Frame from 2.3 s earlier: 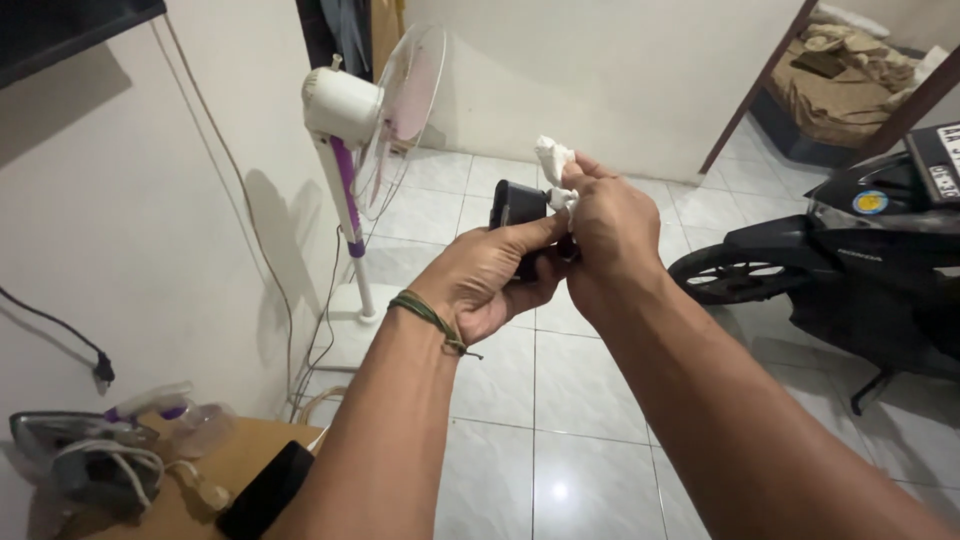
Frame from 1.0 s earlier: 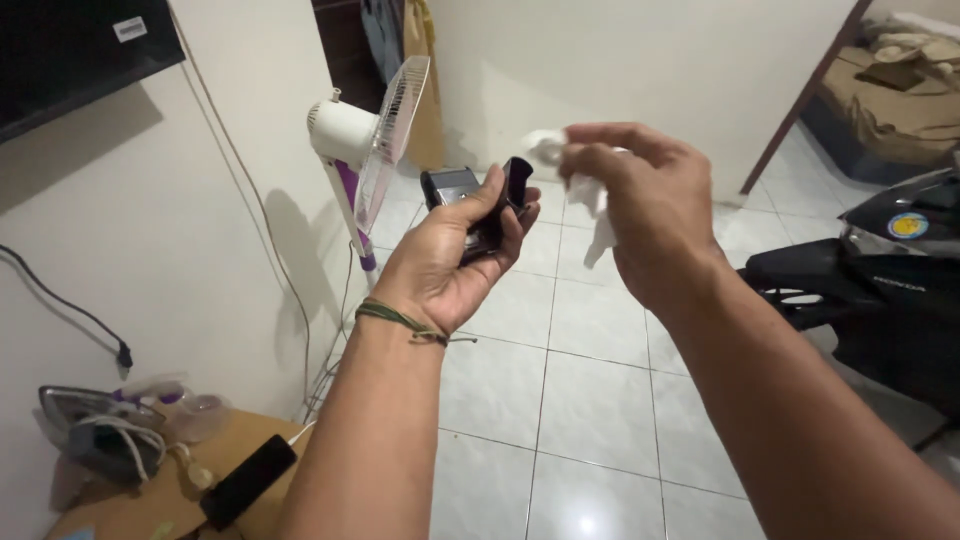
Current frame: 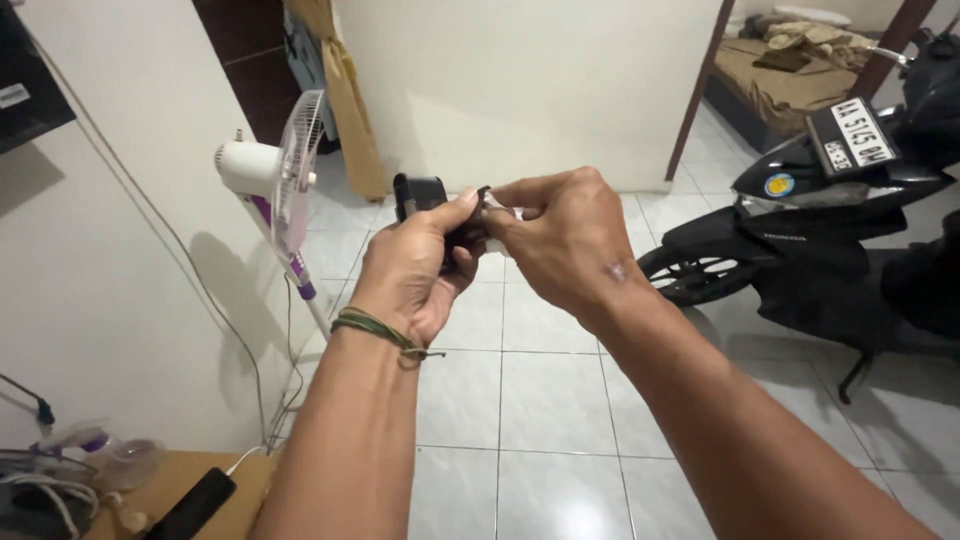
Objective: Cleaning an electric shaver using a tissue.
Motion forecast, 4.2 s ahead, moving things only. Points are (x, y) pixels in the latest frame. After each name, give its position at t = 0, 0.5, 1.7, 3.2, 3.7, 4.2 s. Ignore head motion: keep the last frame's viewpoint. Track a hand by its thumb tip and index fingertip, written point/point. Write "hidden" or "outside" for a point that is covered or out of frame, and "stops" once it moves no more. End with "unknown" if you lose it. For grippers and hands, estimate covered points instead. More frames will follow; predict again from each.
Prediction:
black electric shaver: (426, 213) (428, 198) (423, 215) (397, 207) (415, 202) (375, 191)
black shaver head cap: (477, 210) (480, 208) (470, 233) (451, 208) (460, 219) (436, 180)
crumpled white tissue: (499, 220) (503, 206) (498, 234) (482, 210) (489, 233) (518, 169)
left hand: (467, 193)/(471, 204) (470, 189)/(475, 204) (462, 210)/(467, 230) (438, 193)/(444, 201) (455, 195)/(458, 211) (416, 158)/(440, 172)
right hand: (485, 209)/(495, 196) (491, 194)/(499, 198) (471, 228)/(505, 220) (457, 202)/(472, 203) (470, 223)/(471, 224) (509, 167)/(509, 172)

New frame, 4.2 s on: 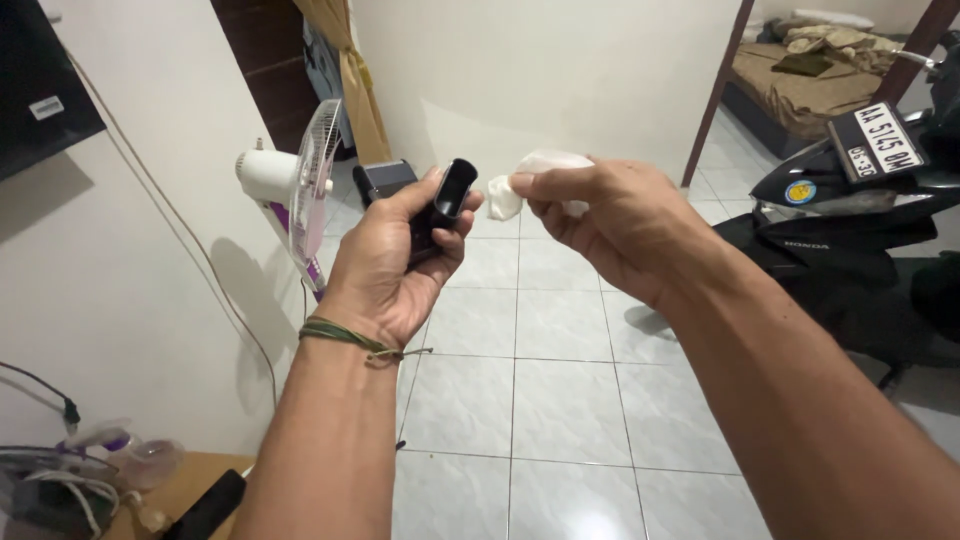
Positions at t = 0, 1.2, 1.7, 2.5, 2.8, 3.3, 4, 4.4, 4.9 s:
black electric shaver: (393, 202) (430, 196) (393, 204) (417, 201) (416, 209) (400, 200) (374, 200) (398, 206) (388, 218)
black shaver head cap: (453, 192) (481, 211) (453, 209) (473, 194) (472, 222) (457, 205) (432, 202) (456, 206) (473, 176)
crumpled white tissue: (534, 181) (506, 205) (530, 196) (513, 169) (513, 186) (482, 171) (443, 259) (494, 188) (518, 151)
left hand: (433, 170)/(457, 184) (476, 186)/(472, 194) (435, 187)/(453, 197) (464, 205)/(470, 212) (465, 221)/(461, 227) (445, 209)/(448, 213) (415, 212)/(422, 211) (444, 218)/(448, 214) (423, 158)/(445, 210)
right hand: (525, 179)/(525, 184) (496, 204)/(527, 188) (541, 196)/(523, 186) (479, 191)/(475, 203) (472, 206)/(478, 223) (475, 189)/(483, 186) (435, 258)/(443, 263) (476, 165)/(481, 196) (470, 174)/(473, 170)

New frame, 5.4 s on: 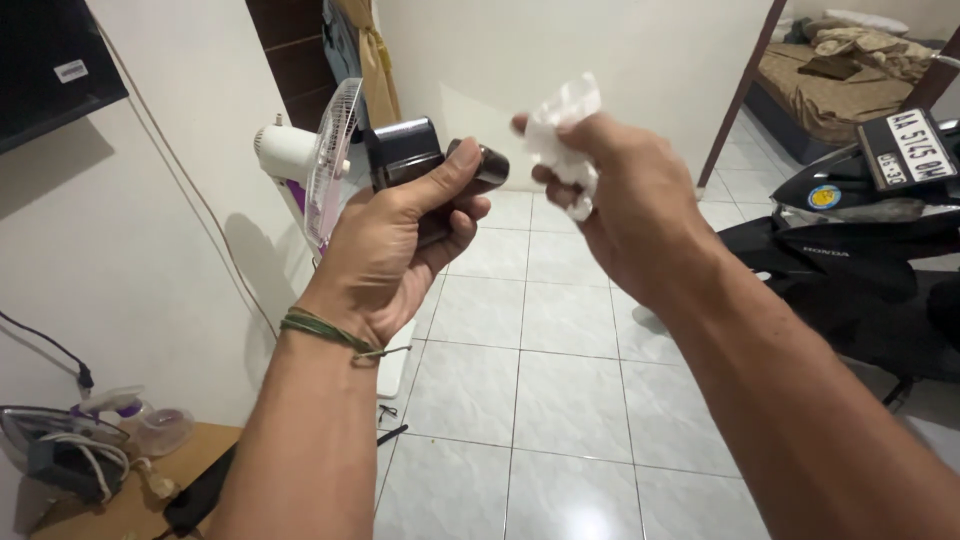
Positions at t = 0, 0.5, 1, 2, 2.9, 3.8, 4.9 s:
black electric shaver: (411, 172) (418, 174) (417, 182) (450, 233) (461, 254) (431, 263) (304, 413)
black shaver head cap: (483, 165) (482, 171) (485, 183) (527, 201) (489, 209) (441, 222) (315, 379)
crumpled white tissue: (562, 141) (504, 141) (547, 217) (582, 217) (555, 197) (520, 244) (366, 385)
left hand: (466, 148)/(476, 165) (476, 164)/(488, 168) (490, 187)/(479, 194) (459, 183)/(478, 220) (439, 180)/(495, 224) (424, 178)/(469, 244) (311, 380)/(320, 392)
right hand: (570, 124)/(547, 123) (502, 138)/(494, 139) (498, 151)/(492, 197) (522, 193)/(521, 224) (488, 209)/(497, 215) (476, 201)/(454, 223) (286, 351)/(326, 391)

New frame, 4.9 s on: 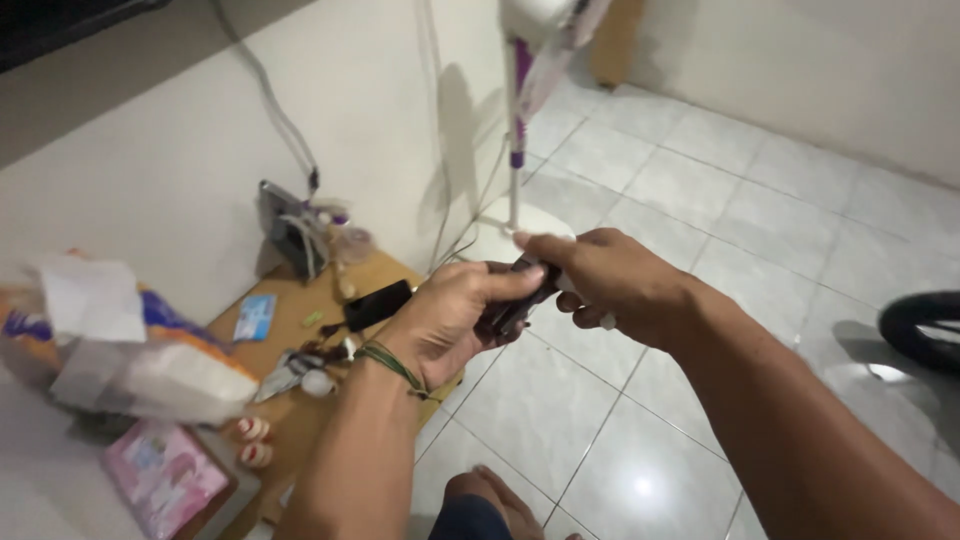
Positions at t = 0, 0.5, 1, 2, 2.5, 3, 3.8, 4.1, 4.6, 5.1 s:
black electric shaver: (514, 303) (389, 295) (390, 303) (396, 355) (396, 349) hidden hidden hidden (377, 332) (377, 332)
black shaver head cap: (537, 274) (420, 281) (410, 302) (407, 353) (408, 349) hidden hidden hidden (389, 319) (389, 319)
crumpled white tissue: (588, 305) (482, 287) (427, 278) (424, 278) (424, 285) (377, 287) (391, 249) (414, 241) (563, 199) (749, 173)
left hand: (536, 275)/(532, 288) (392, 290)/(402, 291) (387, 308)/(390, 310) (392, 361)/(387, 357) (379, 357)/(378, 356) (372, 273)/(389, 295) (386, 241)/(397, 247) (411, 233)/(417, 247) (550, 210)/(555, 212) (742, 168)/(736, 183)
right hand: (522, 235)/(541, 291) (401, 267)/(429, 289) (412, 255)/(416, 279) (414, 272)/(425, 287) (413, 276)/(432, 289) (379, 276)/(389, 281) (392, 252)/(404, 257) (411, 238)/(421, 233) (560, 188)/(566, 198) (766, 162)/(760, 171)

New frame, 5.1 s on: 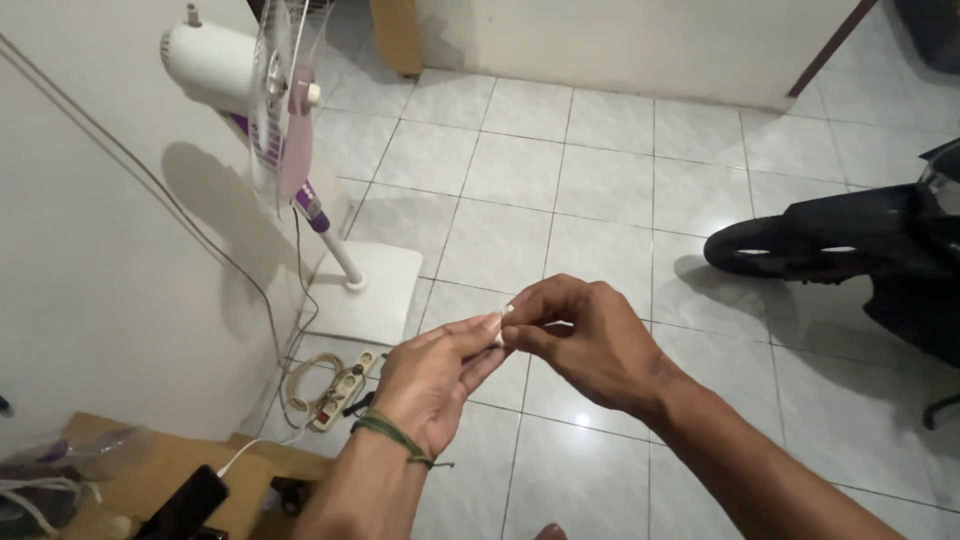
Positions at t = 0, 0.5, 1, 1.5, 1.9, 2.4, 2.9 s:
crumpled white tissue: (502, 327) (445, 340) (247, 359) (369, 242) (572, 138) (760, 1) outside
left hand: (493, 319)/(499, 323) (431, 318)/(442, 330) (238, 349)/(260, 350) (348, 231)/(356, 238) (560, 116)/(569, 143) outside outside
right hand: (509, 330)/(512, 323) (434, 329)/(453, 333) (225, 354)/(256, 332) (343, 250)/(368, 238) (564, 140)/(576, 146) (761, 8)/(749, 11) outside

